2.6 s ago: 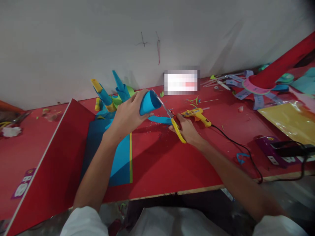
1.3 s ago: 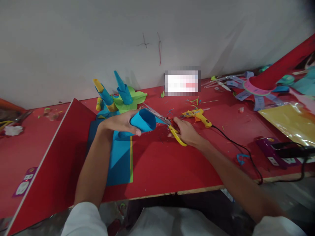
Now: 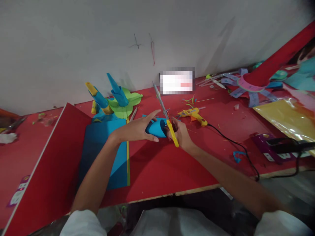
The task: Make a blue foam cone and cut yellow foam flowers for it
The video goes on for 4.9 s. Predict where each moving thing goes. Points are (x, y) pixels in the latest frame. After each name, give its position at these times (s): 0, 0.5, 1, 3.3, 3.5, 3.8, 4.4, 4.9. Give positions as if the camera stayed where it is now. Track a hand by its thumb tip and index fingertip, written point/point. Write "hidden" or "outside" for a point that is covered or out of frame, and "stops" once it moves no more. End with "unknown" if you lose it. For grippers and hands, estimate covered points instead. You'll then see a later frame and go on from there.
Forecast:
blue foam cone: (154, 128) (149, 116) (133, 106) (131, 103) stops
left hand: (160, 140)/(161, 112) (154, 125)/(153, 106) (145, 115)/(135, 90) (139, 104)/(133, 82) (139, 105)/(134, 82) (135, 102)/(135, 83) (138, 105)/(134, 82) (138, 104)/(133, 82)

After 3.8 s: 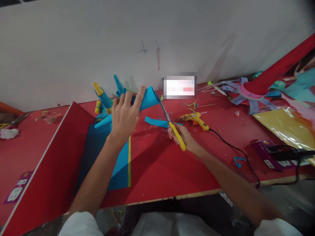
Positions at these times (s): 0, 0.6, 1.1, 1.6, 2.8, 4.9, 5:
left hand: (141, 104)/(142, 85) (144, 106)/(141, 85) (143, 106)/(140, 85) (150, 108)/(137, 84) (137, 103)/(136, 84) (145, 107)/(142, 87) (144, 107)/(142, 87)

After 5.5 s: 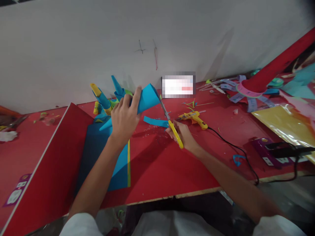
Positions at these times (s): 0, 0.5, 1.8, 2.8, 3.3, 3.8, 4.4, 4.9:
blue foam cone: (137, 104) (137, 104) (135, 108) (135, 107) (130, 110) (134, 111) stops
left hand: (142, 107)/(138, 87) (143, 106)/(137, 85) (145, 112)/(138, 92) (146, 113)/(138, 89) (141, 111)/(134, 92) (144, 114)/(139, 93) (144, 111)/(138, 92) (145, 111)/(139, 92)

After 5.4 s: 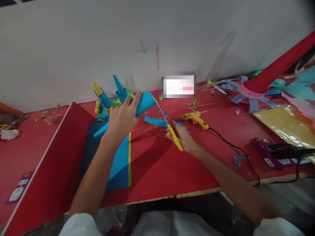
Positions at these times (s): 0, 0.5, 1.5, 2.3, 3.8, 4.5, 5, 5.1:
blue foam cone: (134, 109) (134, 110) (138, 106) (149, 114) (156, 112) (157, 107) (154, 116) (154, 116)
scissors with yellow and red handles: (169, 125) (169, 123) (157, 135) (161, 139) stops
left hand: (145, 110)/(139, 92) (144, 111)/(139, 92) (147, 111)/(156, 107) (160, 121)/(166, 120) (168, 115)/(160, 111) (167, 114)/(162, 110) (166, 116)/(161, 112) (164, 114)/(159, 107)
right hand: (163, 133)/(169, 131) (163, 131)/(170, 130) (161, 136)/(161, 133) (173, 131)/(168, 122) (166, 130)/(164, 131) (165, 132)/(164, 125) (165, 133)/(164, 130) (167, 135)/(165, 126)

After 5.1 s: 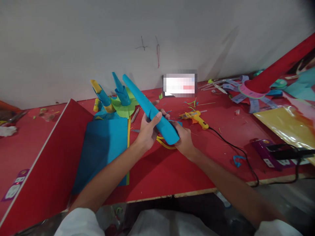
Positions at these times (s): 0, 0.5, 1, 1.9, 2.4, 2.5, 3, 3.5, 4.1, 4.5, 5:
blue foam cone: (154, 115) (149, 116) (149, 115) (144, 115) (145, 114) (146, 112) (144, 112) (164, 113) (171, 109) (169, 104) (160, 113)
scissors with yellow and red handles: (160, 138) (160, 138) (160, 138) (160, 138) (160, 138) (160, 138) (160, 138) (160, 138) (159, 138) (152, 140) (131, 140)
left hand: (163, 112)/(158, 106) (159, 108)/(154, 108) (156, 110)/(156, 107) (150, 105)/(144, 107) (144, 103)/(145, 104) (138, 102)/(146, 103) (138, 100)/(144, 103) (151, 103)/(158, 108) (167, 155)/(165, 153) (140, 153)/(138, 145) (118, 150)/(118, 146)
right hand: (166, 134)/(165, 125) (164, 130)/(163, 132) (162, 132)/(162, 138) (166, 126)/(168, 123) (167, 128)/(168, 123) unknown

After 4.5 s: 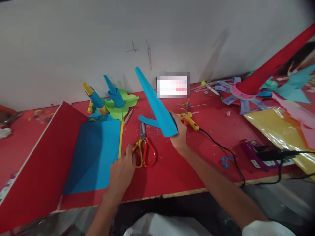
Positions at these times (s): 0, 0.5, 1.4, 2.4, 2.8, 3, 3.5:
blue foam cone: (158, 107) (150, 116) (151, 117) (144, 118) (148, 117) (152, 122) (160, 132)
scissors with yellow and red handles: (143, 142) (123, 142) (111, 139) stops
yellow hot glue gun: (188, 119) (188, 119) (188, 119) (183, 118) (190, 110) (185, 113) (181, 117)
left hand: (131, 155)/(130, 146) (109, 152)/(110, 148) (148, 123)/(152, 117) (149, 121)/(148, 117) (148, 120)/(148, 118) (147, 120)/(154, 120) (156, 130)/(162, 123)
right hand: (165, 124)/(166, 115) (160, 130)/(159, 119) (158, 131)/(156, 124) (182, 124)/(189, 121) (180, 116)/(188, 120) (174, 120)/(179, 121) (173, 122)/(170, 122)

